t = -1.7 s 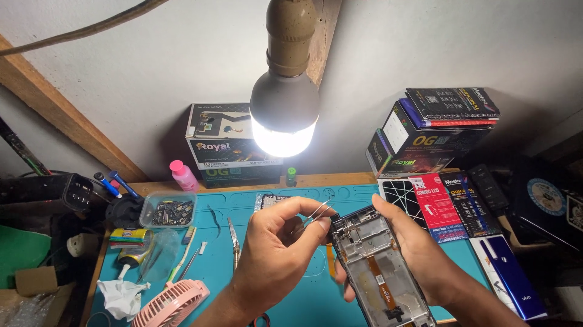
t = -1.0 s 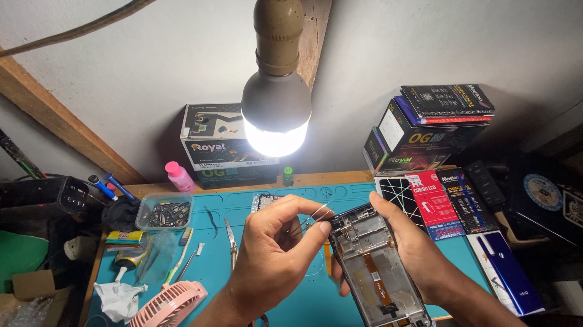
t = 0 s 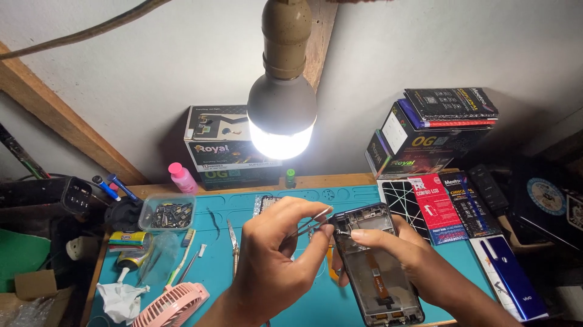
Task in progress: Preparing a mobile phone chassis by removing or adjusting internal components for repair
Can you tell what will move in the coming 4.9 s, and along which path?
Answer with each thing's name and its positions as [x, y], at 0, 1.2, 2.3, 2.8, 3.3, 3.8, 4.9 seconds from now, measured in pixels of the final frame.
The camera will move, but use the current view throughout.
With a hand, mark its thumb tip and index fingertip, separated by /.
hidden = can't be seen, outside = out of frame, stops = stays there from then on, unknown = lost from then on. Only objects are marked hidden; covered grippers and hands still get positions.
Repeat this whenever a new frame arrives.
open phone chassis with orange flex cable: [375, 265] [374, 275] stops
curved metal tweezers: [308, 225] [324, 241] [306, 221] [309, 222] [310, 221] stops
left hand: [327, 227]/[330, 217] [321, 240]/[327, 223] [330, 225]/[327, 238] [331, 222]/[326, 239] [336, 220]/[333, 234] [333, 220]/[331, 235] [341, 220]/[339, 231]
right hand: [354, 230]/[342, 242] [339, 257]/[335, 261] [340, 260]/[337, 253] [343, 258]/[338, 262] [377, 207]/[338, 264] [374, 206]/[335, 265] [387, 204]/[334, 250]

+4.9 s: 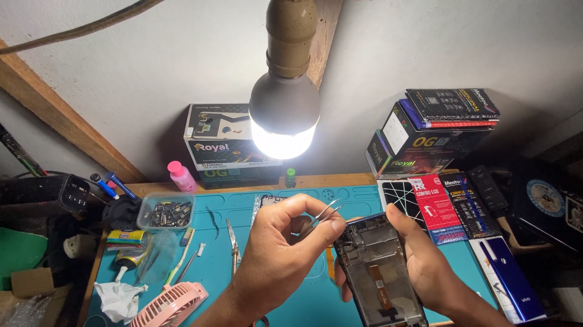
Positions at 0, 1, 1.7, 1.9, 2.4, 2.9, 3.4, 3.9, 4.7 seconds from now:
open phone chassis with orange flex cable: [378, 275] [373, 275] [362, 249] [359, 241] [352, 235] [352, 234] [354, 235] [356, 233] [364, 241]
curved metal tweezers: [317, 221] [315, 208] [322, 210] [330, 226] [333, 228] [332, 228] [336, 225] [333, 231] [310, 206]
left hand: [344, 219]/[342, 231] [332, 220]/[326, 227] [321, 213]/[329, 221] [339, 225]/[336, 236] [341, 225]/[340, 235] [342, 224]/[339, 233] [342, 225]/[336, 229] [340, 230]/[331, 236] [335, 215]/[339, 210]
right hand: [390, 204]/[335, 249] [377, 202]/[330, 260] [400, 194]/[342, 189] [392, 199]/[348, 185] [381, 217]/[346, 191] [382, 221]/[342, 192] [384, 220]/[340, 195] [397, 212]/[346, 187] [376, 223]/[330, 227]

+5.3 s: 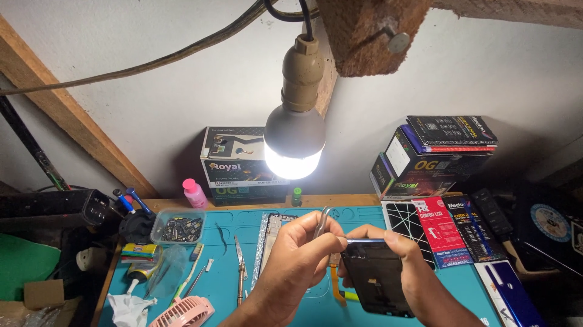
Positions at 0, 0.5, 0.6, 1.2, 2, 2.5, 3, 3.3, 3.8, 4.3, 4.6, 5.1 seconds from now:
open phone chassis with orange flex cable: [377, 276] [380, 279] [383, 268] [385, 261] [451, 260] [466, 275] [380, 232] [401, 251] [381, 255] [406, 203] [429, 200] [436, 203]
curved metal tweezers: [321, 225] [307, 221] [293, 205] [258, 199] [378, 215] [348, 232] [326, 202] [349, 226] [325, 240] [332, 251] [349, 249] [373, 249]
left hand: [342, 240]/[339, 243] [325, 219]/[333, 233] [304, 209]/[316, 222] [270, 203]/[287, 204] [381, 188]/[403, 213] [358, 220]/[378, 214] [338, 197]/[353, 204] [364, 219]/[376, 221] [343, 227]/[349, 224] [351, 235]/[352, 237] [362, 240]/[373, 238] [372, 250]/[375, 254]
right hand: [385, 231]/[347, 247] [386, 213]/[337, 237] [393, 210]/[345, 230] [395, 212]/[356, 219] [453, 200]/[411, 210] [454, 224]/[447, 202] [377, 260]/[388, 203] [396, 269]/[406, 224] [393, 211]/[373, 214] [480, 228]/[425, 170] [468, 189]/[425, 161] [482, 187]/[429, 164]

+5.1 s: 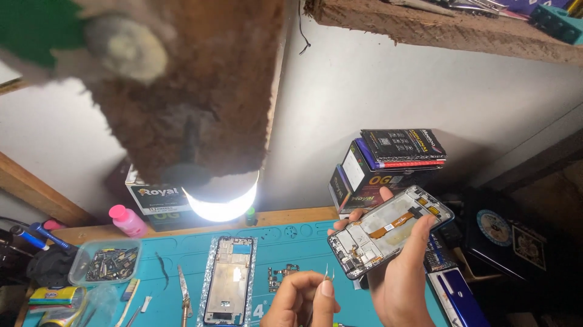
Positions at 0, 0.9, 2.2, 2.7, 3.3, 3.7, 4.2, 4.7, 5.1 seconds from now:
open phone chassis with orange flex cable: [390, 232] [417, 241] [347, 324] [350, 321] [350, 317] [351, 318] [352, 318] [352, 314] [352, 313]
curved metal tweezers: [328, 280] [324, 300] [284, 285] [284, 280] [279, 287] [278, 290] stops
left hand: [327, 281]/[330, 285] [341, 290]/[348, 297] [309, 274]/[323, 271] [310, 276]/[315, 262] [308, 281]/[308, 264] [309, 282]/[308, 267] [307, 282]/[308, 269] [309, 283]/[308, 274] [312, 288]/[308, 275]
right hand: [434, 219]/[383, 188] [468, 237]/[412, 182] [322, 261]/[287, 248] [332, 269]/[306, 250] [337, 273]/[318, 250] [339, 274]/[318, 250] [338, 277]/[317, 250] [337, 288]/[316, 250] [338, 289]/[315, 251]

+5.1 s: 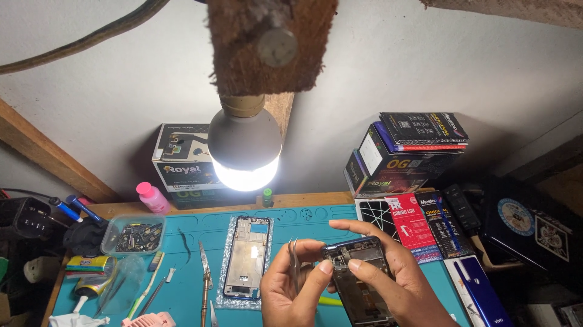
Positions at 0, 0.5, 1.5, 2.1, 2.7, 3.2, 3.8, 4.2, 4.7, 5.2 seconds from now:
open phone chassis with orange flex cable: [366, 285] [368, 285] [377, 285] [377, 285] [380, 286] [380, 286] [377, 285] [376, 285] [374, 290] [373, 291]
curved metal tweezers: [293, 263] [298, 263] [309, 261] [309, 262] [309, 263] [307, 264] stops
left hand: [327, 262]/[323, 250] [327, 261]/[325, 249] [336, 257]/[334, 245] [337, 260]/[335, 246] [339, 260]/[337, 248] [336, 256]/[335, 250] [337, 261]/[332, 251] [337, 264]/[332, 252] [331, 263]/[331, 245] [330, 263]/[330, 246]
right hand: [352, 261]/[330, 226] [352, 257]/[332, 226] [365, 261]/[341, 225] [355, 262]/[340, 226] stops

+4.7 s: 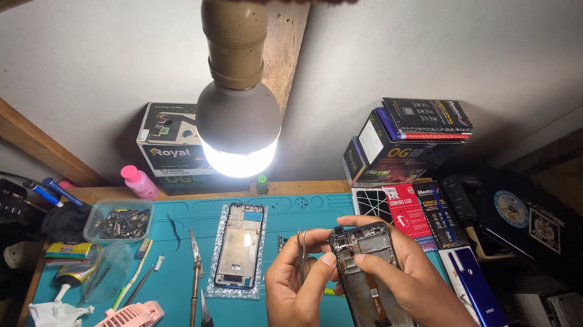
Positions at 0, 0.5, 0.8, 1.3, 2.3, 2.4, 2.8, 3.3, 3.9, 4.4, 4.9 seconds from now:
open phone chassis with orange flex cable: [373, 283] [372, 284] [367, 284] [366, 286] [374, 288] [375, 288] [367, 275] [356, 256] [376, 269] [356, 273] [346, 283]
curved metal tweezers: [302, 256] [300, 256] [297, 255] [296, 254] [299, 258] [301, 258] [298, 249] [292, 233] [288, 238] [284, 244] [289, 268]
left hand: [329, 254]/[329, 235] [327, 254]/[327, 237] [324, 253]/[326, 235] [324, 251]/[326, 234] [329, 251]/[329, 245] [330, 252]/[328, 244] [327, 247]/[326, 233] [319, 230]/[317, 217] [299, 191]/[313, 209] [293, 245]/[294, 249] [291, 273]/[292, 269]
right hand: [355, 255]/[337, 221] [354, 255]/[336, 221] [351, 255]/[333, 224] [358, 256]/[336, 217] [353, 249]/[331, 226] [352, 248]/[331, 225] [346, 240]/[329, 220] [334, 224]/[320, 210] [353, 231]/[335, 215] [334, 244]/[321, 227] [325, 256]/[312, 238]

